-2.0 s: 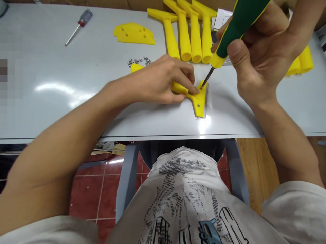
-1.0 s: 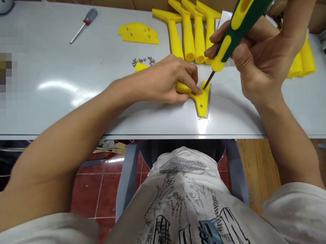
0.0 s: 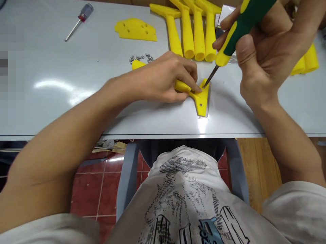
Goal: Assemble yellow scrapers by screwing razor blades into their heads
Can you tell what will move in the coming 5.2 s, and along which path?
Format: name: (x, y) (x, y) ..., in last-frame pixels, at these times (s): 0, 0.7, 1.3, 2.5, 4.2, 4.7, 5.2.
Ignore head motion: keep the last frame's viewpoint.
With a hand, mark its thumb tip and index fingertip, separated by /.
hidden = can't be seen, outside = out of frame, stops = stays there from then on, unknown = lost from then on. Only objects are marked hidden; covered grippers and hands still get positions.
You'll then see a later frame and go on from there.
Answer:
green and yellow screwdriver: (234, 35) (236, 36) (235, 36) (233, 37) (251, 10) hidden (230, 83)
yellow scraper with blade: (181, 86) (181, 86) (181, 86) (181, 85) (185, 98) (185, 104) (162, 57)
left hand: (193, 95)/(202, 99) (192, 93)/(200, 96) (193, 96)/(199, 97) (192, 97)/(198, 94) (199, 97)/(203, 97) (195, 100)/(202, 101) (186, 52)/(179, 61)
right hand: (248, 39)/outside (244, 40)/outside (242, 46)/outside (244, 36)/outside (229, 33)/outside (217, 65)/outside (224, 89)/(214, 81)

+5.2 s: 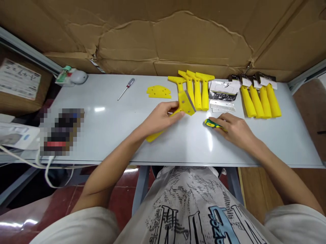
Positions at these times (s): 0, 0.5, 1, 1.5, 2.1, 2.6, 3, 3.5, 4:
yellow scraper with blade: (174, 115) (170, 111) (172, 113) (187, 91) (192, 92) (194, 103) (221, 122) (202, 146) (193, 134)
black and white packaging card: (224, 89) (221, 90) (222, 89) (232, 87) (226, 94) (224, 93) (248, 132) (232, 168) (226, 155)
left hand: (188, 114)/(184, 115) (190, 103)/(178, 106) (185, 100)/(173, 100) (158, 76)/(146, 91) (174, 88)/(159, 98) (177, 104)/(165, 112) (187, 131)/(170, 123) (171, 153)/(161, 143) (163, 144)/(153, 138)
right hand: (216, 126)/(209, 119) (224, 99)/(224, 86) (228, 93)/(227, 89) (234, 96)/(238, 102) (222, 106)/(240, 92) (217, 116)/(227, 108) (235, 135)/(246, 102) (215, 156)/(227, 119) (212, 151)/(225, 112)

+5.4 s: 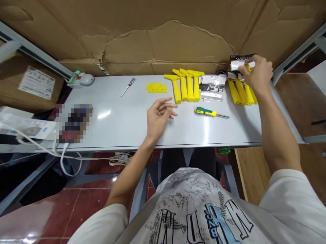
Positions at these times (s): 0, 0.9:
left hand: (173, 108)/(171, 100) (149, 162)/(146, 165)

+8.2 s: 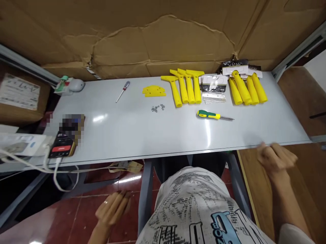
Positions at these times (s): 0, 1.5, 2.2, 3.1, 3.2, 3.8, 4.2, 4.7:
yellow scraper handle: (197, 88) (183, 129) (174, 112) (174, 124) (173, 129) (172, 125) stops
steel razor blade: hidden hidden hidden (215, 87) (214, 96) (201, 159) (203, 163) (192, 127)

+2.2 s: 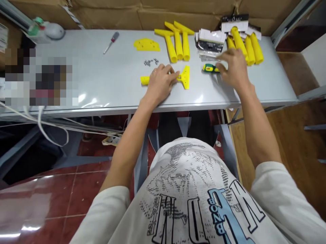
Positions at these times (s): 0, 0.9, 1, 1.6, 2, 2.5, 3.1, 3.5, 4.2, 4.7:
yellow scraper handle: (169, 79) (169, 85) (167, 87) (166, 80) (166, 80) (166, 80) (166, 80) (166, 80) (181, 72) (173, 60)
steel razor blade: hidden (214, 37) (214, 40) (195, 93) (197, 96) (187, 75) (188, 81) (186, 86) (195, 42) (190, 39)
left hand: (173, 80)/(178, 74) (173, 89)/(176, 78) (174, 92)/(176, 77) (182, 104)/(179, 95) (185, 97)/(181, 91) (176, 78)/(172, 66) (177, 85)/(170, 73) (181, 85)/(182, 82) (183, 80)/(189, 56) (187, 70)/(177, 40)
right hand: (217, 63)/(213, 58) (206, 33)/(215, 37) (206, 28)/(220, 34) (195, 86)/(200, 98) (203, 92)/(209, 85) (194, 76)/(196, 69) (194, 81)/(196, 76) (193, 83)/(191, 87) (197, 56)/(198, 22) (193, 38)/(197, 41)

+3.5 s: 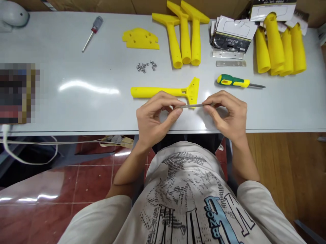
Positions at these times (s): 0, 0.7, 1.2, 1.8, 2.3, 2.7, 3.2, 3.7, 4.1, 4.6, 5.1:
yellow scraper handle: (166, 91) (187, 78) (177, 65) (182, 70) (179, 74) (181, 74) (179, 87) (173, 87) (174, 87) (168, 87) (168, 87)
steel razor blade: (193, 106) (210, 37) (204, 36) (209, 51) (205, 59) (207, 60) (201, 82) (196, 85) stops
yellow cover plate: (141, 38) (141, 38) (141, 38) (141, 38) (141, 38) (141, 38) (141, 38) (141, 38) (141, 38) (144, 37) (147, 42)
left hand: (186, 110)/(187, 105) (190, 88)/(199, 58) (196, 80)/(184, 38) (187, 71)/(194, 53) (191, 71)/(196, 60) (184, 72)/(203, 60) (184, 85)/(196, 82) (183, 84)/(185, 88) (187, 87)/(188, 88) (148, 37)/(143, 31) (141, 46)/(150, 41)
right hand: (204, 104)/(200, 107) (211, 60)/(218, 7) (211, 43)/(216, 43) (196, 65)/(208, 67) (194, 69)/(202, 67) (194, 72)/(202, 68) (202, 74)/(217, 77) (204, 64)/(225, 69) (210, 63)/(227, 65) (219, 62)/(230, 63) (218, 56)/(232, 58)

